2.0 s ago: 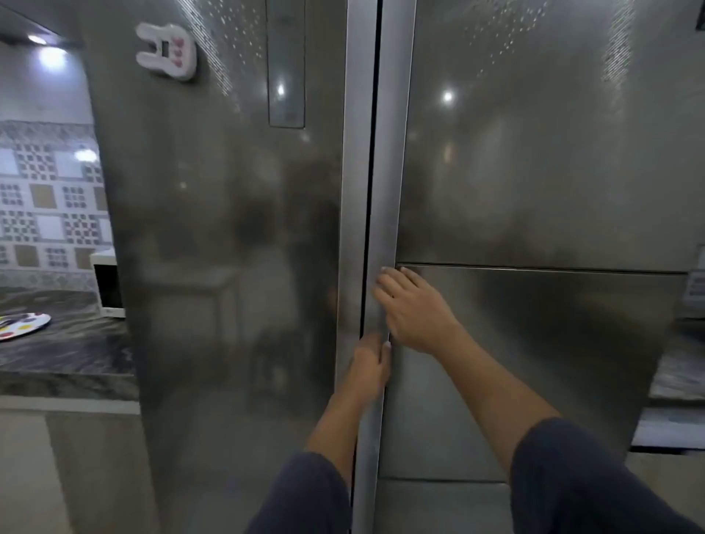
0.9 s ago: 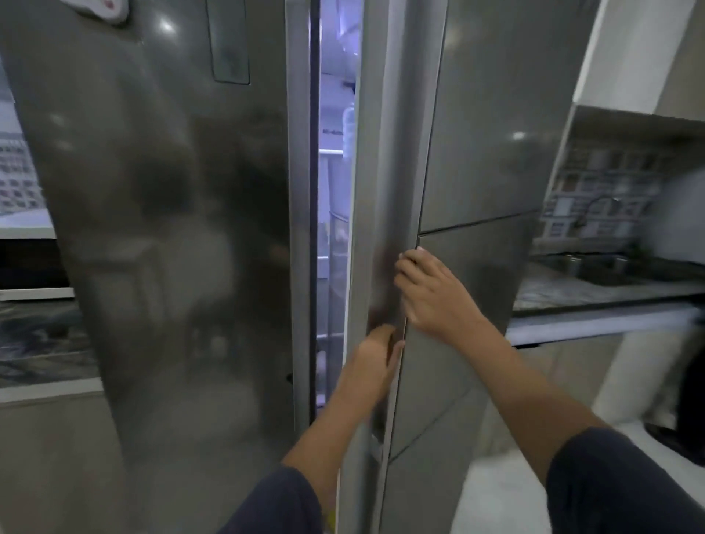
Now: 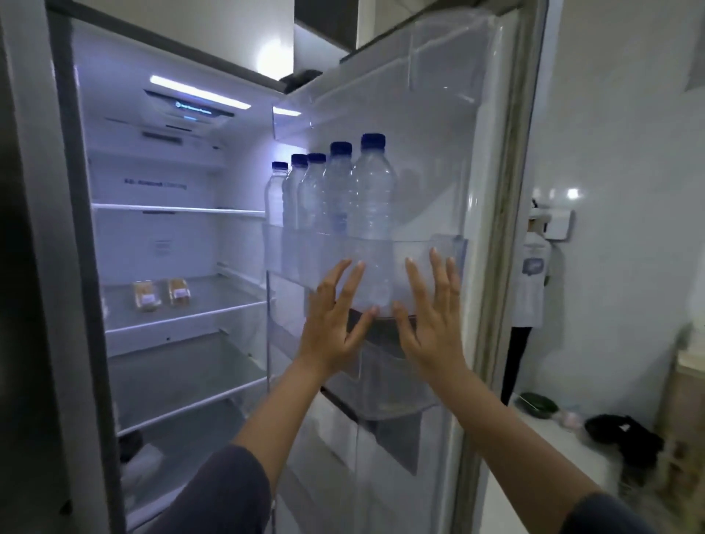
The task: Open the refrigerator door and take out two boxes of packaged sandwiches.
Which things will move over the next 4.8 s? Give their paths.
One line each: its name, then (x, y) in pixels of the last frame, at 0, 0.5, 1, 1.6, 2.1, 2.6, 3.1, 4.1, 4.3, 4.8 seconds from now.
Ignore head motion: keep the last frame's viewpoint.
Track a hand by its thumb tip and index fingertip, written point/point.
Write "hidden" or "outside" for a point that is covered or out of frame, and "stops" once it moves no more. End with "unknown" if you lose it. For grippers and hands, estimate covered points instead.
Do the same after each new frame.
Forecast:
steel refrigerator door with bottle racks: (380, 297) (422, 280) (431, 277) (431, 273) (416, 272) stops
clear plastic sandwich box: (145, 294) (145, 294) (145, 294) (145, 294) (145, 294) (145, 294) (148, 297) (165, 300) (173, 300) (188, 317)
clear plastic sandwich box: (178, 290) (178, 290) (178, 290) (178, 290) (178, 290) (178, 290) (181, 291) (193, 294) (203, 299) (232, 315)
left hand: (375, 302)/(360, 260) (424, 272)/(417, 244) (411, 271)/(409, 245) (405, 273)/(408, 246) (320, 290)/(320, 274) (150, 283)/(139, 278) (156, 291)/(127, 298) (174, 310)/(152, 297) (181, 313)/(159, 298) (201, 335)/(169, 315)
right hand: (396, 296)/(411, 258) (474, 277)/(507, 248) (447, 278)/(447, 251) (453, 268)/(451, 250) (337, 269)/(329, 256) (204, 274)/(202, 264) (181, 293)/(197, 286) (196, 300)/(200, 294) (208, 307)/(211, 300) (241, 326)/(244, 314)

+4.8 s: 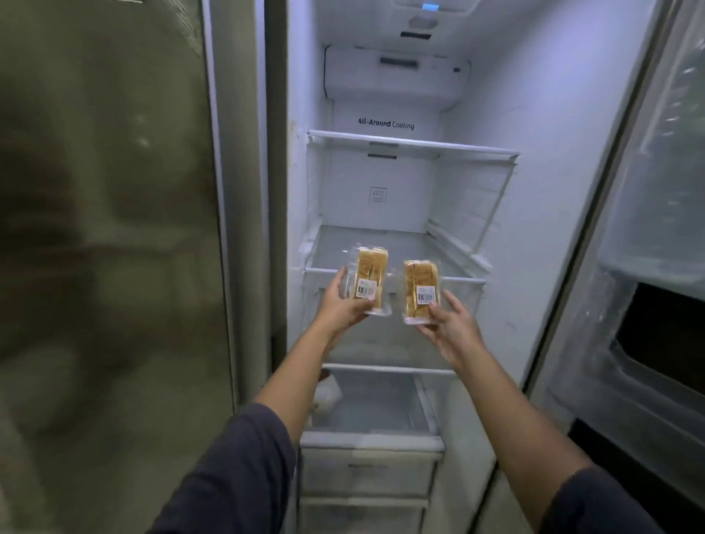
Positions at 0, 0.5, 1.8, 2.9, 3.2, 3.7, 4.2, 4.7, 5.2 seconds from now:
clear plastic sandwich box: (369, 279) (158, 406) outside (42, 183) (75, 193) (74, 195) (71, 193) (54, 189) (54, 189)
clear plastic sandwich box: (421, 291) (294, 388) outside (72, 183) (94, 189) (90, 191) (88, 191) (80, 191) (80, 191)
left hand: (375, 307)/(349, 270) (167, 473)/(130, 389) outside (38, 195)/(37, 183) (68, 195)/(68, 192) (64, 192)/(65, 195) (62, 193)/(61, 203) (38, 190)/(36, 188) outside/(8, 196)
right hand: (429, 310)/(438, 294) (310, 424)/(328, 377) outside (76, 190)/(92, 187) (100, 196)/(111, 194) (99, 196)/(108, 198) (97, 196)/(107, 201) (80, 200)/(100, 200) (0, 219)/(30, 216)

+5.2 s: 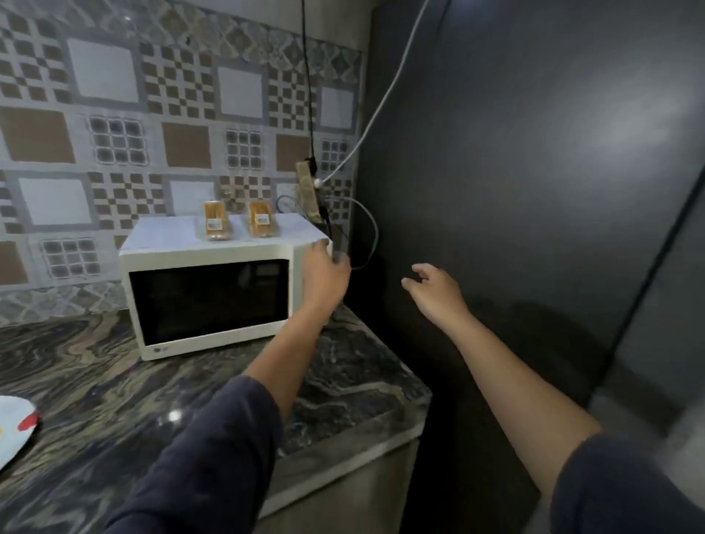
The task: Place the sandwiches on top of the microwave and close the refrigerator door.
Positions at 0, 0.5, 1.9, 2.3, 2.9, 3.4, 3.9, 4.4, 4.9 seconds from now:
left hand: (344, 251)/(329, 240) outside/(684, 369) outside outside outside outside outside outside outside
right hand: (403, 274)/(411, 263) outside outside outside outside outside outside outside outside

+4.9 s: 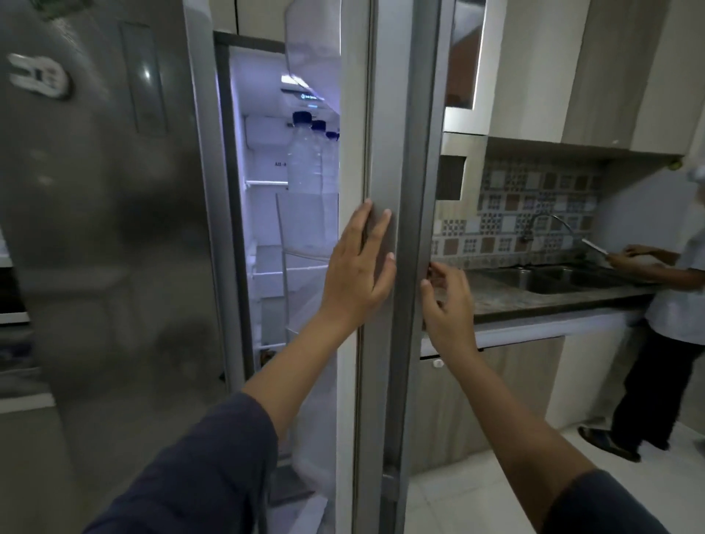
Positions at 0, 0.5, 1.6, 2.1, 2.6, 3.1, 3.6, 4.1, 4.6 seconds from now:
steel refrigerator door with bottle racks: (380, 275) (371, 231) (347, 230) (344, 229) (349, 229) (349, 229) hidden hidden hidden
left hand: (391, 251)/(382, 209) (349, 227)/(340, 183) (275, 236)/(269, 207) (275, 236)/(271, 208) (254, 244)/(249, 222) (42, 296)/(20, 268) outside outside outside
right hand: (426, 279)/(427, 263) (362, 249)/(364, 225) (306, 247)/(307, 213) (304, 248)/(307, 213) (294, 256)/(296, 230) (119, 299)/(120, 268) outside outside outside

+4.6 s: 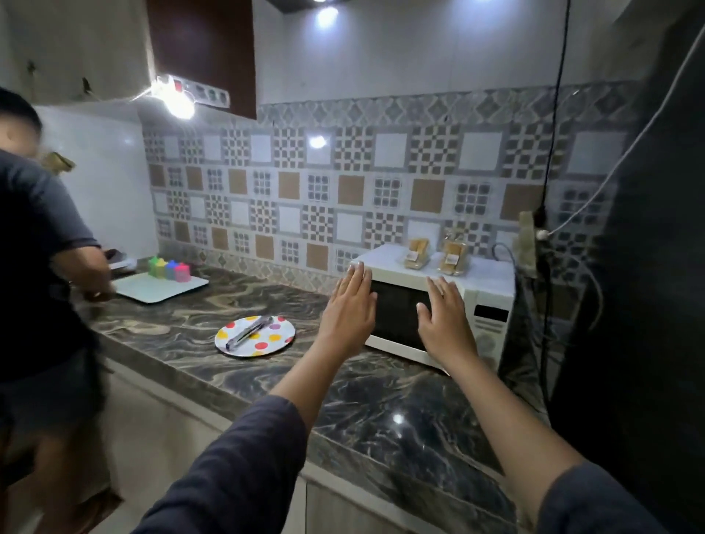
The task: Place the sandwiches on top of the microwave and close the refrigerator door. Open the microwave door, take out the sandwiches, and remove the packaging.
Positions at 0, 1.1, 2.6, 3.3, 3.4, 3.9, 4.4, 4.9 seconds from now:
white microwave door with dark window: (402, 316) (399, 313) (388, 327) (338, 331) (332, 331) (329, 330) (324, 327) (303, 326)
left hand: (374, 291)/(366, 264) (463, 320)/(460, 331) (420, 352)/(417, 364) (300, 362)/(300, 358) (287, 360)/(287, 357) (264, 353)/(272, 360) (264, 378)/(273, 391) (381, 316)/(386, 321)
right hand: (420, 301)/(429, 276) (494, 297)/(492, 289) (431, 291)/(425, 289) (287, 315)/(297, 296) (275, 312)/(286, 293) (262, 307)/(271, 289) (307, 344)/(306, 333) (421, 330)/(421, 324)

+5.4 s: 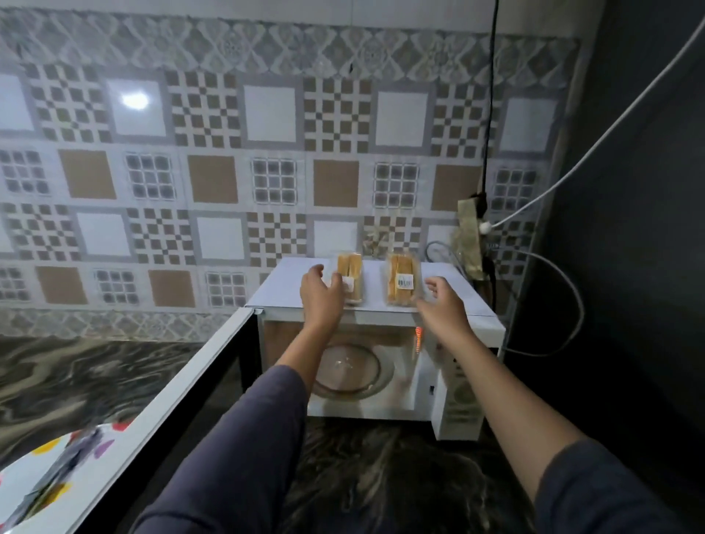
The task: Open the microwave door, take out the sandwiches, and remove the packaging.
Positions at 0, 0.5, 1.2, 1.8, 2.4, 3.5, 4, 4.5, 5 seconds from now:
clear plastic sandwich box: (349, 276) (349, 276) (371, 284) (393, 398) outside outside outside outside outside
clear plastic sandwich box: (403, 279) (398, 274) (411, 286) (480, 416) outside outside stops
left hand: (337, 269)/(321, 266) (361, 287)/(341, 278) (372, 297)/(347, 278) (401, 427)/(366, 397) outside/(347, 529) outside outside outside outside/(318, 519)
right hand: (412, 294)/(424, 279) (386, 291)/(409, 281) (414, 306)/(424, 290) (486, 445)/(500, 408) outside outside outside outside (383, 460)/(378, 465)

